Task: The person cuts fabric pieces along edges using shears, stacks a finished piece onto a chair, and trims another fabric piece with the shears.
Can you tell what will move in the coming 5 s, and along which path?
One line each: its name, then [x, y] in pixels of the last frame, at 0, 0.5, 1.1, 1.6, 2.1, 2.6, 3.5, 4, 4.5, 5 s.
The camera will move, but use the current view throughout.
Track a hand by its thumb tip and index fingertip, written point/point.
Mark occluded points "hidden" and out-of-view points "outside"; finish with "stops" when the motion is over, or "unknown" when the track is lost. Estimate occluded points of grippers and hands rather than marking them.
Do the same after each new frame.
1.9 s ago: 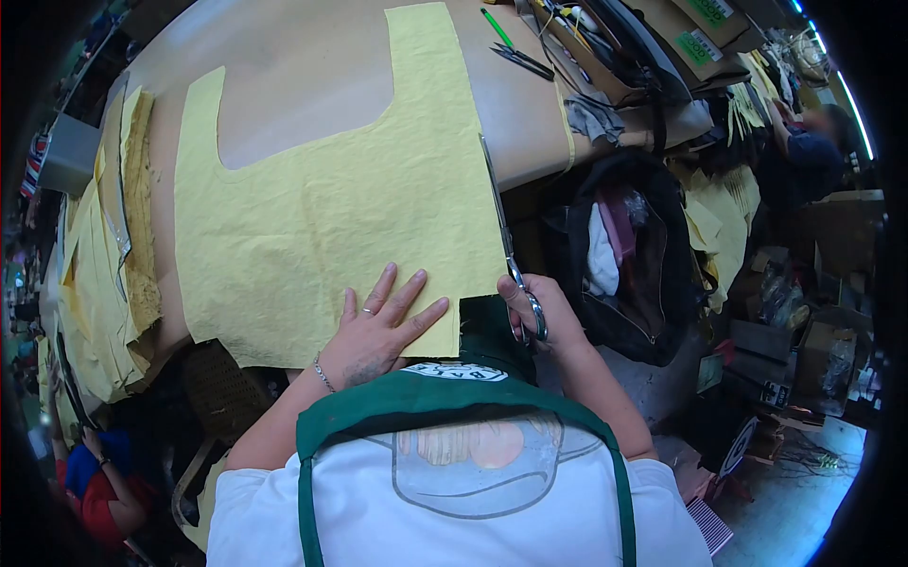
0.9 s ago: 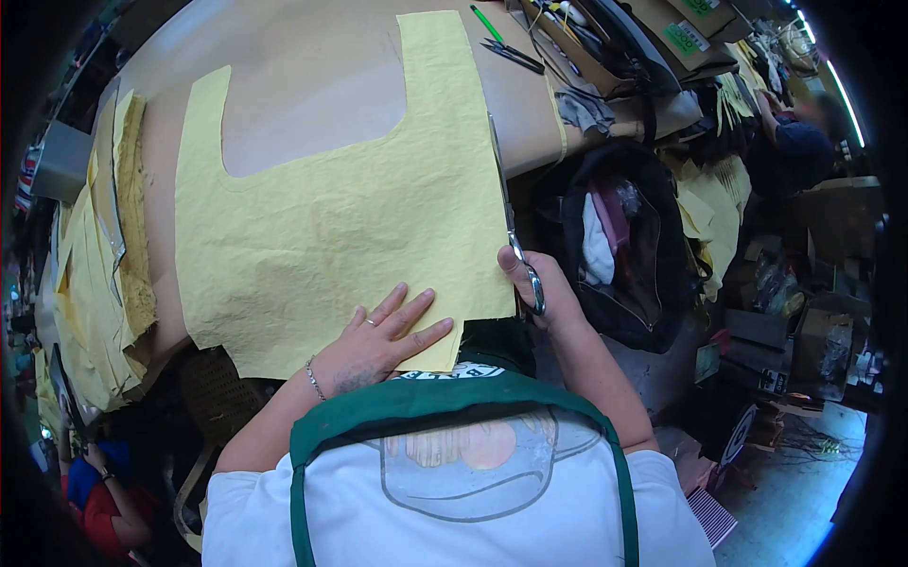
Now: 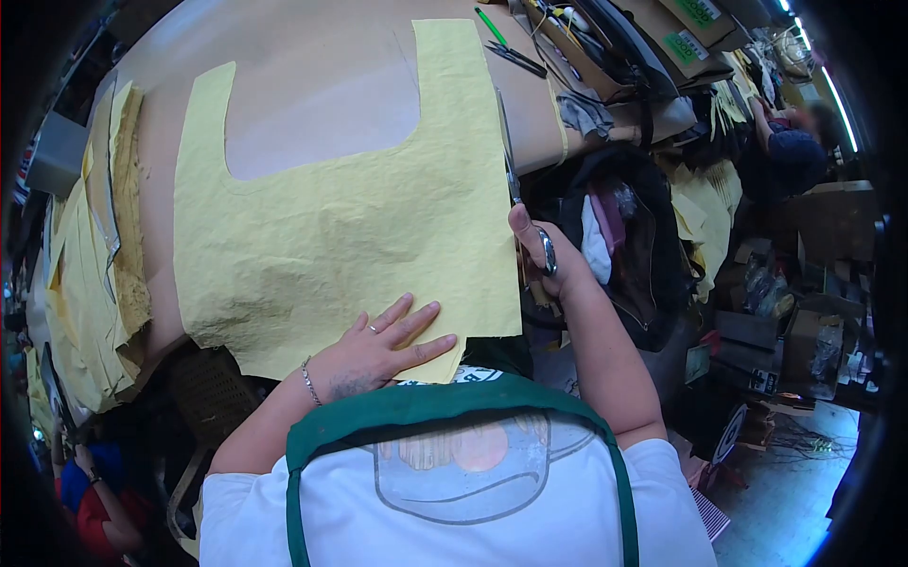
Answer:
yellow U-shaped fabric piece: [345, 247] hidden hidden hidden [343, 264] [341, 277] [342, 281] stops
large metal shears: [512, 181] [516, 197] [512, 162] [514, 170] [515, 161] [514, 150] [516, 159] [514, 132] [514, 135] [511, 120]
right hand: [514, 208]/[506, 249] [510, 224]/[513, 262] [517, 173]/[509, 228] [513, 186]/[519, 232] [511, 177]/[511, 226] [508, 166]/[515, 215] [507, 172]/[506, 216] [507, 137]/[500, 174] [504, 140]/[507, 185] [499, 119]/[492, 157]

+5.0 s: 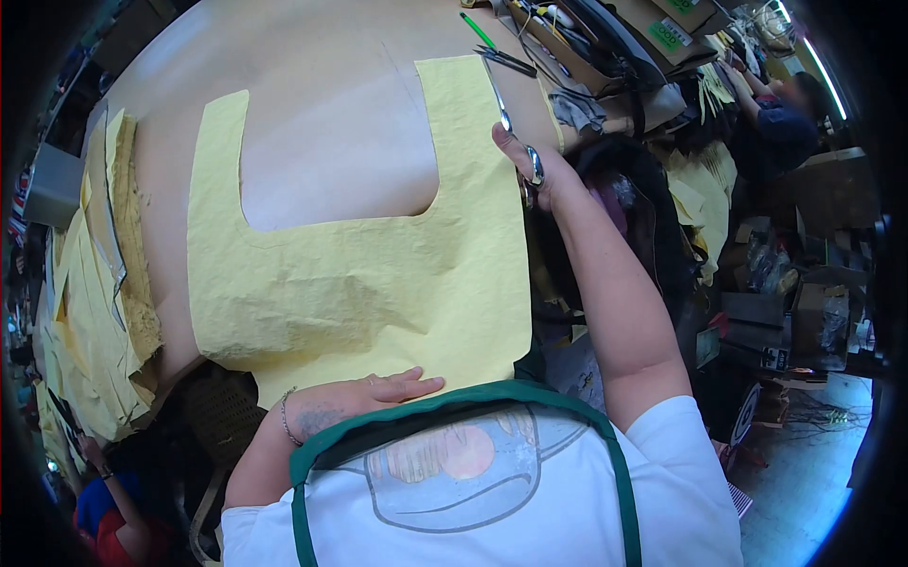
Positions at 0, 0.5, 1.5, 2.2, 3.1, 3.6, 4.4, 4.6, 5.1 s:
yellow U-shaped fabric piece: [360, 295] [355, 297] [299, 269] [253, 208] [246, 163] [252, 136] [257, 142] hidden hidden
large metal shears: [506, 122] [502, 107] [405, 112] [451, 113] [469, 109] [557, 242] [524, 261] [509, 233] [513, 236]
left hand: [407, 423]/[438, 397] [398, 431]/[437, 399] [180, 247]/[167, 228] [218, 213]/[192, 208] [175, 135]/[155, 127] [462, 186]/[464, 140] [435, 182]/[443, 156] unknown
right hand: [496, 122]/[491, 160] [488, 108]/[508, 153] [428, 139]/[457, 118] [459, 155]/[488, 139] [458, 160]/[487, 151] [550, 283]/[544, 296] [532, 306]/[530, 321] [510, 278]/[517, 298] [515, 281]/[524, 299]

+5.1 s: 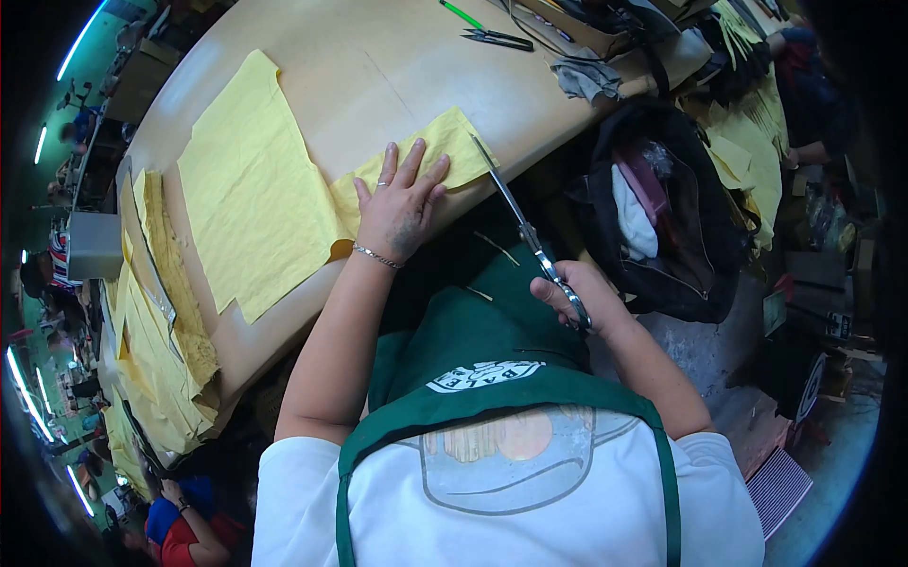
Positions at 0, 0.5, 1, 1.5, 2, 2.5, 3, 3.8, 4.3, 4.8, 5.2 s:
yellow U-shaped fabric piece: hidden hidden [256, 195] [249, 194] [242, 194] [288, 153] [259, 130] [224, 101] [189, 148] [199, 164] [205, 193]
large metal shears: [528, 234] [517, 211] [520, 217] [503, 184] [523, 133] [467, 67] [462, 59] outside [456, 190] [457, 294] [456, 297]
right hand: [528, 286]/[551, 298] [519, 258]/[544, 279] [515, 261]/[545, 282] [496, 219]/[535, 251] [512, 192]/[557, 176] [475, 106]/[497, 73] [445, 91]/[473, 63] outside [452, 257]/[485, 239] [475, 349]/[507, 332] [476, 358]/[508, 336]

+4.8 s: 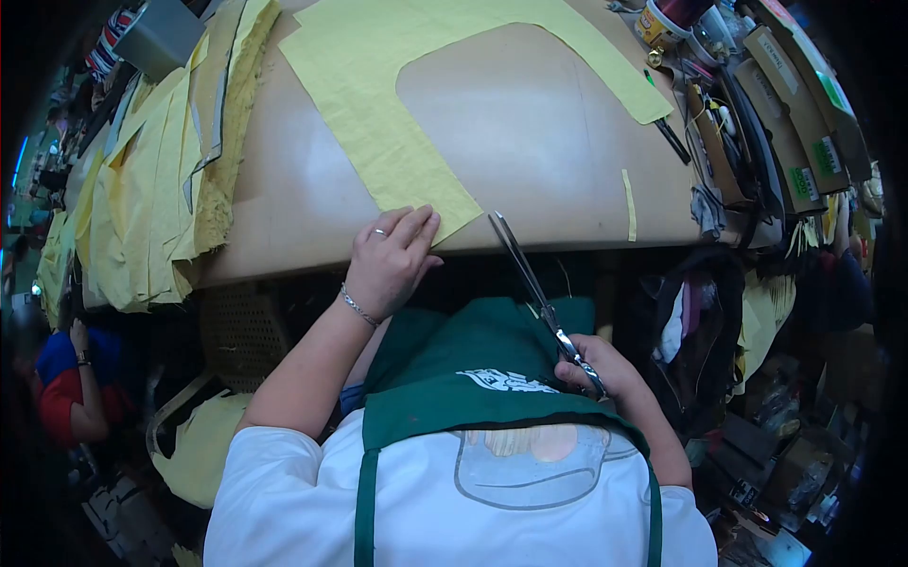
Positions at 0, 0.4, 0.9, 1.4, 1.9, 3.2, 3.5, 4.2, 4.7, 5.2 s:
yellow U-shaped fabric piece: [397, 26] [379, 56] [380, 75] [381, 84] [382, 81] [382, 91] stops
large metal shears: [549, 316] [546, 318] [527, 296] [531, 304] [523, 285] [517, 277] [519, 279] [515, 264] [519, 270] [524, 271]
left hand: [432, 260]/[434, 219] [431, 259]/[441, 234] [438, 273]/[451, 250] [440, 271]/[453, 249] [441, 276]/[454, 254] [452, 299]/[466, 276] [452, 300]/[466, 277] [454, 303]/[469, 280] stops
right hand: [550, 372]/[566, 368] [547, 379]/[565, 372] [528, 354]/[547, 353] [529, 359]/[555, 362] [531, 338]/[546, 345] [520, 324]/[544, 337] [521, 329]/[545, 340] [523, 315]/[541, 329] [526, 323]/[546, 333] [531, 322]/[552, 335]

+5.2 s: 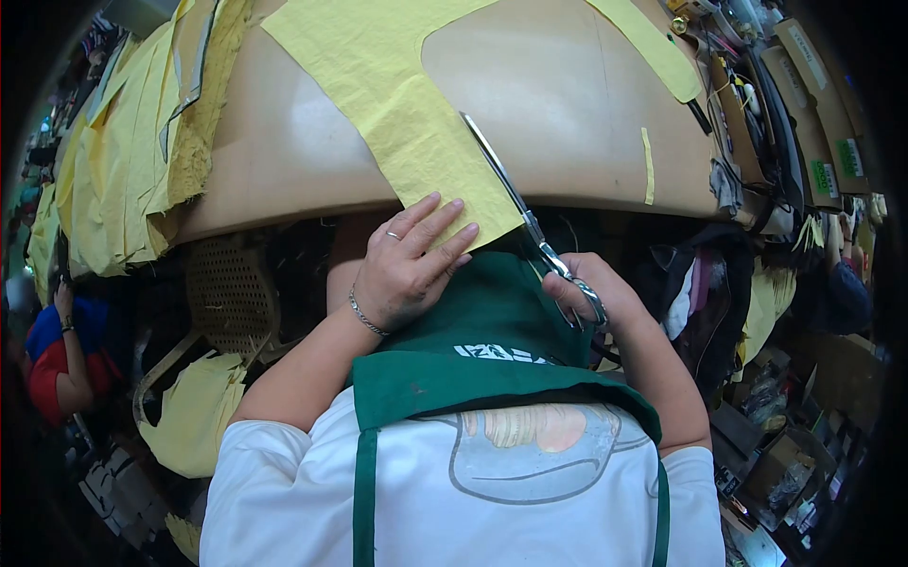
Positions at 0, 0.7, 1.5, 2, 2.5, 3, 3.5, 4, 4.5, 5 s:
yellow U-shaped fabric piece: [380, 23] [390, 29] [385, 26] [390, 25] [395, 27] [408, 30] stops
large metal shears: [532, 224] [516, 197] [507, 184] [506, 182] [502, 179] [526, 201] [520, 188] [527, 194] stops
left hand: [454, 259]/[473, 231] [461, 285]/[483, 258] [461, 289]/[481, 261] [472, 299]/[490, 269] [470, 322]/[492, 291] [468, 317]/[490, 291] [480, 320]/[504, 292] stops
right hand: [540, 283]/[559, 299] [518, 250]/[547, 271] [511, 236]/[543, 263] [514, 231]/[541, 262] [510, 224]/[528, 257] [546, 251]/[552, 272] [530, 232]/[544, 263] [544, 246]/[562, 267] [531, 246]/[560, 267] [539, 251]/[568, 268]

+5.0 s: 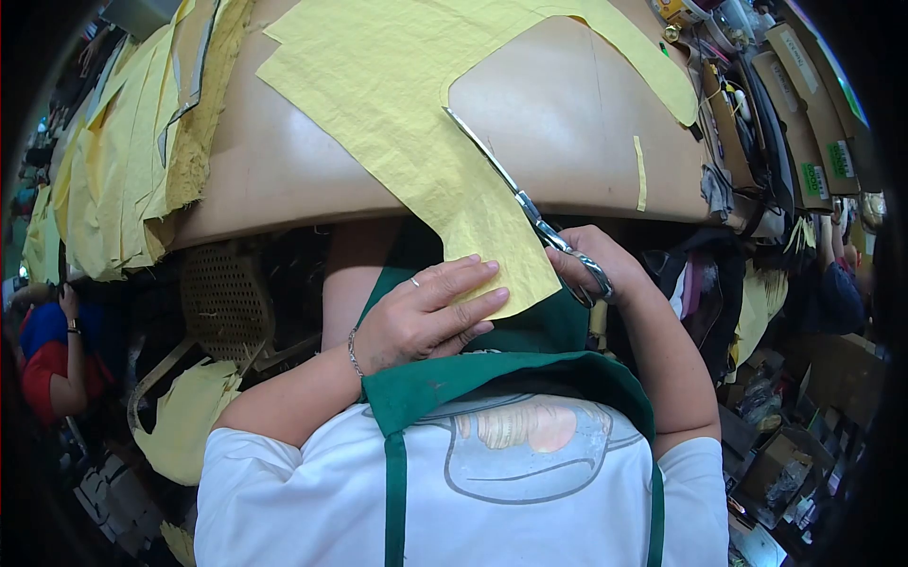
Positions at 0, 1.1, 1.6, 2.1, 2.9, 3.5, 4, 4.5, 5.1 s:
yellow U-shaped fabric piece: [411, 41] [418, 14] [418, 16] [430, 22] [454, 36] [501, 51] [438, 59] [331, 70] [339, 68]
large metal shears: [525, 204] [504, 180] [504, 187] [503, 187] [527, 211] [539, 268] [555, 271] [516, 261] [532, 284]
right hand: [536, 258]/[563, 274] [511, 239]/[517, 266] [506, 225]/[518, 262] [502, 231]/[519, 260] [532, 288]/[551, 299] [528, 323]/[556, 331] [543, 327]/[571, 334] [515, 316]/[549, 321] [540, 350]/[561, 337]

